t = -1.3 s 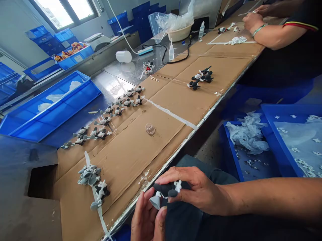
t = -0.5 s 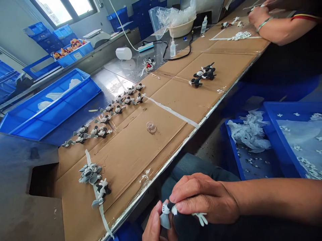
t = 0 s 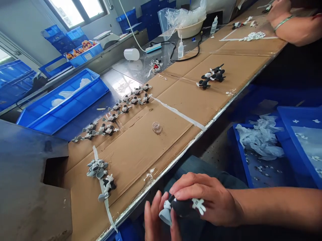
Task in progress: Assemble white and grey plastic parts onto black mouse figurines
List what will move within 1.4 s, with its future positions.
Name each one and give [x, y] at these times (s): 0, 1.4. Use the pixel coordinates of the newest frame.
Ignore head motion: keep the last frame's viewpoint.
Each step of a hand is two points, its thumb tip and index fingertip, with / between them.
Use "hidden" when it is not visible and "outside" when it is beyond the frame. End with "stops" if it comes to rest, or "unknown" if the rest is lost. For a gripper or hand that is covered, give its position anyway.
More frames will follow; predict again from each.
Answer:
right hand: [182, 209]/[172, 199] outside

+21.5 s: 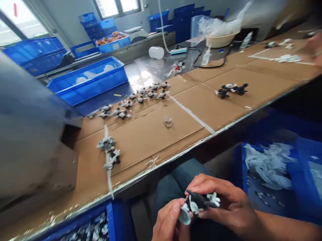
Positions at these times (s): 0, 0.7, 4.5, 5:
black mouse figurine with white and grey parts: [197, 203] outside hidden hidden
small grey plastic part: hidden hidden [147, 172] [151, 192]
left hand: [182, 213]/[179, 208] outside [152, 168]/[149, 161] [159, 188]/[156, 174]
right hand: [201, 213]/[193, 196] outside unknown

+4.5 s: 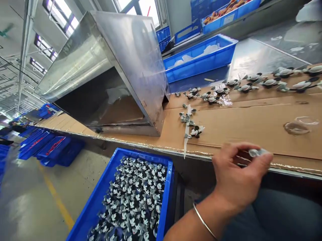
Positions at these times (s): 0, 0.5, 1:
small grey plastic part: [258, 153] [249, 173] [242, 159]
left hand: [276, 152]/[264, 146] [277, 174]/[261, 164] [258, 159]/[237, 156]

